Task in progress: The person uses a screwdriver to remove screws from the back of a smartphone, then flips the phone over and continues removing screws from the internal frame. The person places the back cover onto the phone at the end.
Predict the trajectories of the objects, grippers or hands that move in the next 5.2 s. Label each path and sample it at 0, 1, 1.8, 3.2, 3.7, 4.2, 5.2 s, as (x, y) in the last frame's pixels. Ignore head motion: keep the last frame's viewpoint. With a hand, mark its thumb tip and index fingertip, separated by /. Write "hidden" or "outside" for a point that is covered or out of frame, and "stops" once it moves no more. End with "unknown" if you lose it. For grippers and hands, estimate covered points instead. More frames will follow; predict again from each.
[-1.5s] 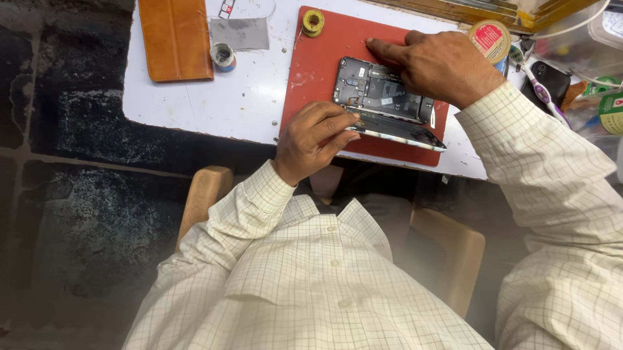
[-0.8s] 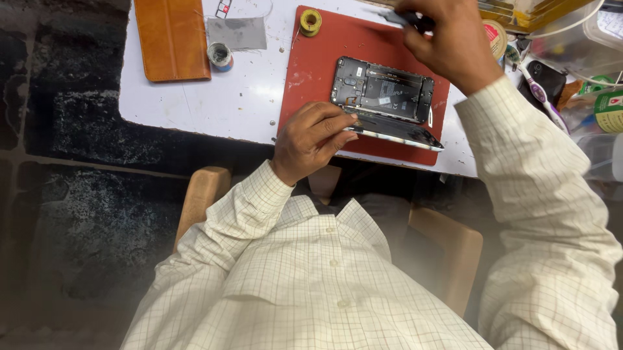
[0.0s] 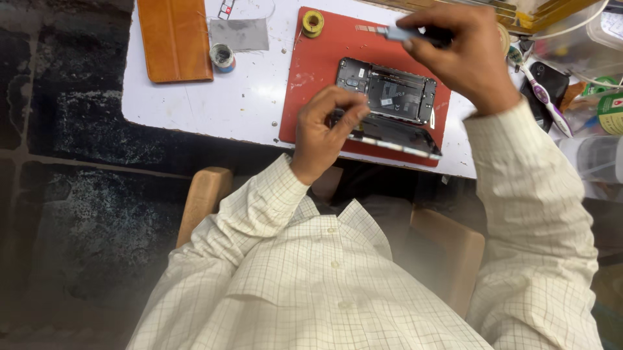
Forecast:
grey precision screwdriver: (409, 34) (415, 72) (408, 80) (395, 56) (393, 52) (366, 44) (366, 48)
white-edged smartphone screen panel: (391, 135) (395, 118) (395, 118) (391, 131) stops
left hand: (363, 110)/(361, 102) (360, 76)/(357, 69) (361, 79)/(362, 69) (372, 143)/(353, 125) stops
right hand: (407, 42)/(405, 25) (415, 81)/(410, 60) (404, 93)/(406, 69) (389, 66)/(398, 43) (383, 64)/(395, 38) (373, 56)/(380, 18) (365, 61)/(372, 18)

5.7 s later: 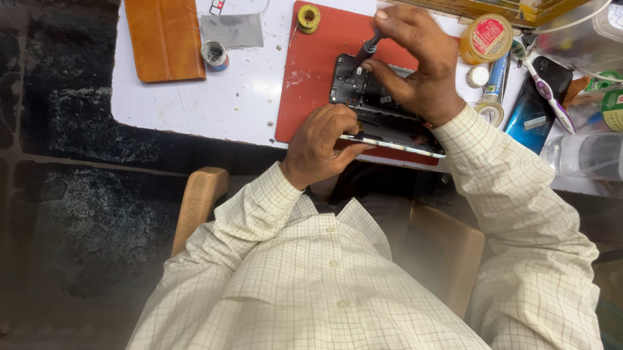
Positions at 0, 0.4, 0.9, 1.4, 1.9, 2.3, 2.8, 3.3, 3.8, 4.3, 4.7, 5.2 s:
grey precision screwdriver: (368, 49) (369, 49) (366, 47) (297, 23) (267, 24) (304, 17) (422, 54) (419, 71) (428, 63) (425, 63) (420, 77) (419, 79)
white-edged smartphone screen panel: (392, 133) (392, 134) (391, 134) (384, 137) (378, 141) (387, 133) (388, 115) stops
left hand: (372, 147)/(354, 126) (372, 146)/(354, 127) (373, 146)/(354, 128) (370, 150)/(355, 132) (376, 152)/(359, 137) (374, 140)/(360, 127) (362, 96)/(350, 90) (359, 91)/(360, 86) (361, 95)/(361, 78) (362, 96)/(359, 89) stops
right hand: (365, 59)/(378, 18) (359, 62)/(370, 18) (360, 64)/(370, 20) (297, 34)/(307, 11) (266, 35)/(274, 14) (319, 13)/(335, 19) (415, 65)/(479, 25) (412, 81)/(476, 43) (422, 72)/(486, 38) (420, 71)/(480, 37) (412, 87)/(479, 48) (410, 91)/(472, 52)

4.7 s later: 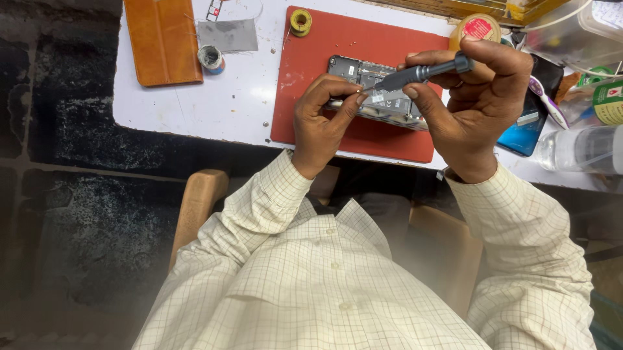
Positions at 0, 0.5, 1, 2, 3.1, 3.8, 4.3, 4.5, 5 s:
grey precision screwdriver: (415, 75) (414, 77) (407, 79) (378, 55) (360, 57) (352, 58) (348, 57) stops
white-edged smartphone screen panel: (384, 115) (383, 115) (385, 116) (382, 132) stops
left hand: (362, 97)/(358, 93) (364, 97)/(360, 92) (366, 100)/(365, 92) (364, 147)/(338, 126) (364, 149)/(337, 131) stops
right hand: (408, 85)/(471, 45) (406, 89)/(464, 49) (391, 98)/(444, 56) (373, 69)/(407, 30) (357, 71)/(375, 31) (355, 72)/(364, 35) (351, 75)/(354, 36) (346, 77)/(355, 33) (344, 76)/(355, 27)

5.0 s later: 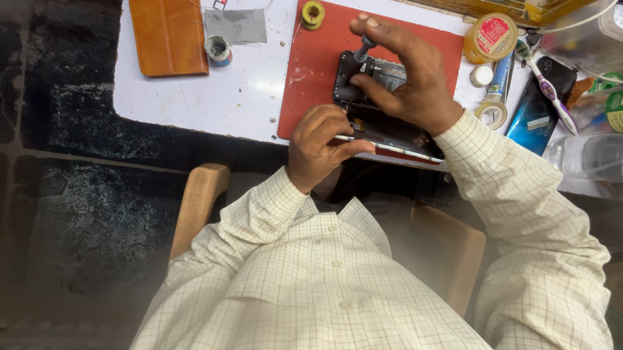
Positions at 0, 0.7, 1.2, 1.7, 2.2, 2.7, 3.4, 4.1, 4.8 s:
grey precision screwdriver: (361, 54) (361, 61) (407, 12) (401, 11) (443, 22) (431, 51) (427, 78) (419, 88) (414, 37)
white-edged smartphone screen panel: (390, 135) (391, 136) (397, 130) (401, 130) (398, 123) (393, 122) (394, 125) (392, 123) (396, 133)
left hand: (373, 150)/(345, 133) (374, 149)/(346, 132) (377, 128)/(360, 123) (377, 118)/(372, 111) (373, 104)/(367, 87) (373, 102)/(369, 88) (376, 103)/(373, 96) (376, 105)/(374, 98) (378, 137)/(362, 112)
right hand: (356, 77)/(372, 28) (357, 77)/(370, 35) (397, 23)/outside (393, 20)/outside (442, 30)/outside (421, 61)/(481, 14) (410, 95)/(479, 46) (401, 108)/(469, 73) (402, 49)/(447, 16)

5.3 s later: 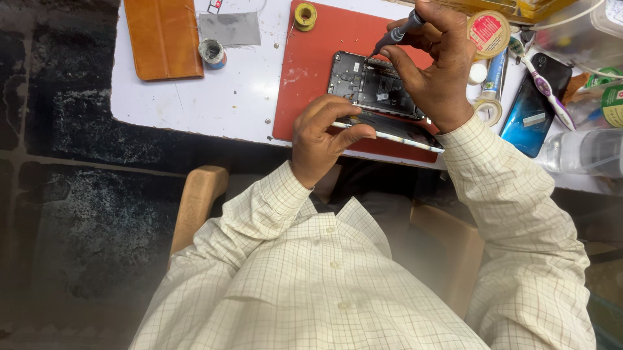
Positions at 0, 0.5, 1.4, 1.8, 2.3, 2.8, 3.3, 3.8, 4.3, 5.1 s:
grey precision screwdriver: (395, 35) (393, 35) (390, 33) (386, 33) (390, 36) (381, 33) (396, 17) (391, 13) (404, 46) (399, 53)
left hand: (372, 135)/(355, 111) (372, 136)/(356, 112) (373, 135)/(355, 113) (373, 134)/(356, 112) (374, 135)/(356, 113) (373, 133)/(356, 113) (371, 131)/(357, 116) (359, 119)/(349, 102) (358, 105)/(345, 86) (354, 105)/(348, 99)
right hand: (384, 48)/(419, 11) (381, 48)/(417, 11) (377, 46)/(405, 4) (377, 46)/(401, 5) (376, 45)/(403, 8) (373, 44)/(393, 7) (384, 28)/(420, 3) (380, 20)/outside (409, 42)/outside (397, 56)/(441, 4)

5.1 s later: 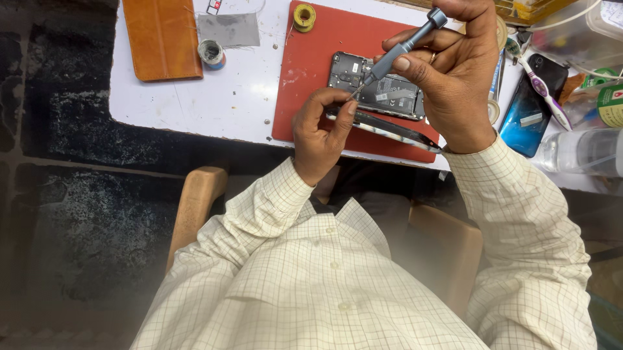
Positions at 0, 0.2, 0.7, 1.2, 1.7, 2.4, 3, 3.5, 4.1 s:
grey precision screwdriver: (399, 53) (398, 54) (405, 62) (383, 90) (385, 90) (378, 91) (383, 87) (388, 26) (375, 31)
left hand: (354, 105)/(347, 99) (354, 106)/(348, 98) (357, 105)/(348, 102) (358, 108)/(352, 103) (357, 107)/(350, 105) (357, 107)/(351, 104) (359, 108)/(345, 99) (366, 119)/(347, 118) (364, 121)/(346, 121)
right hand: (397, 56)/(440, 5) (397, 55)/(440, 5) (398, 74)/(450, 29) (377, 108)/(409, 61) (377, 110)/(410, 62) (368, 108)/(400, 66) (380, 105)/(416, 61) (384, 31)/outside (373, 29)/(407, 1)

